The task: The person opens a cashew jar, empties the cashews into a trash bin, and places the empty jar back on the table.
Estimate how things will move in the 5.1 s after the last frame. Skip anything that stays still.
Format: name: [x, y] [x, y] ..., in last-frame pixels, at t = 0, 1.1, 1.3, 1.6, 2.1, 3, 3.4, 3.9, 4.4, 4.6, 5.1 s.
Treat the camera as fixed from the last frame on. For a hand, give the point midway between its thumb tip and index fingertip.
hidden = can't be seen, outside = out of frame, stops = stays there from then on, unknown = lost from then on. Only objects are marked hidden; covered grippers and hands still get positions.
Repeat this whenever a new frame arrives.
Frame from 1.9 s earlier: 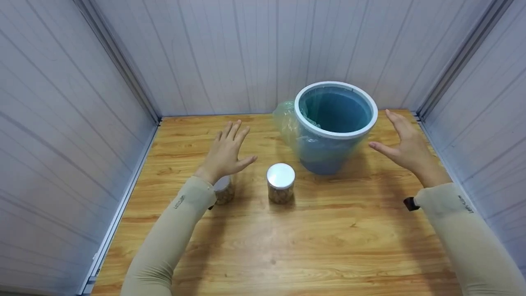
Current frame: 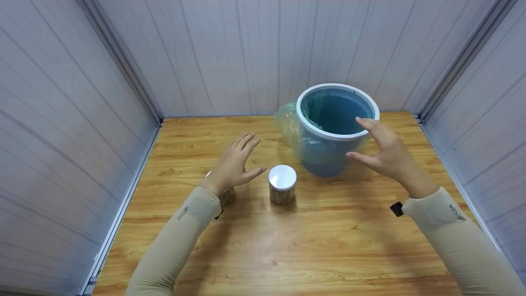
left hand: [261, 151] [264, 160] [265, 163] [266, 166] [268, 171] [269, 176] [268, 177] [266, 179] [266, 180] stops
right hand: [349, 137] [333, 152] [331, 155] [328, 160] [325, 167] [321, 174] [318, 178] [316, 181] [314, 180] [312, 179] [305, 180]

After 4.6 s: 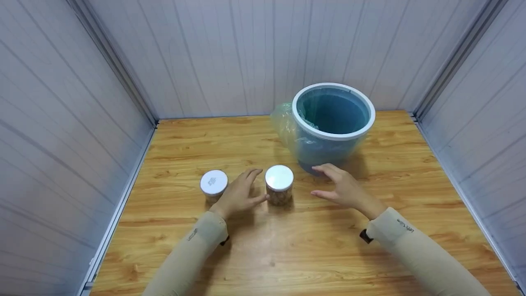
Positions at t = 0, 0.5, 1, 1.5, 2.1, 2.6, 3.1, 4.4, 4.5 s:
right hand: [309, 179] [303, 180] [297, 180] [291, 180] [286, 179] [280, 178] [275, 177] [279, 177] [280, 177]

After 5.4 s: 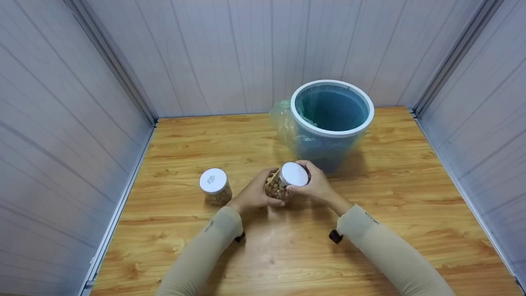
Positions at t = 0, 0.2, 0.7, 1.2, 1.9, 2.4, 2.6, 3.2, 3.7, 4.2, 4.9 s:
left hand: [279, 184] [280, 184] [283, 185] [283, 187] [282, 188] [281, 190] [281, 191] stops

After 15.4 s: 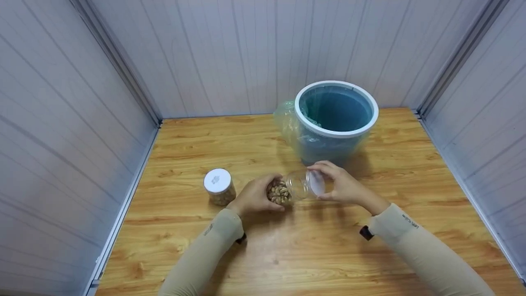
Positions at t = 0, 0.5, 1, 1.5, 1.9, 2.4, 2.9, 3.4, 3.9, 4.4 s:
white jar lid: [316, 183] [321, 183] [323, 184] [325, 187] [325, 191] [326, 195] [325, 200] stops
right hand: [309, 183] [315, 182] [316, 184] [317, 187] [318, 191] [319, 196] [320, 200] stops

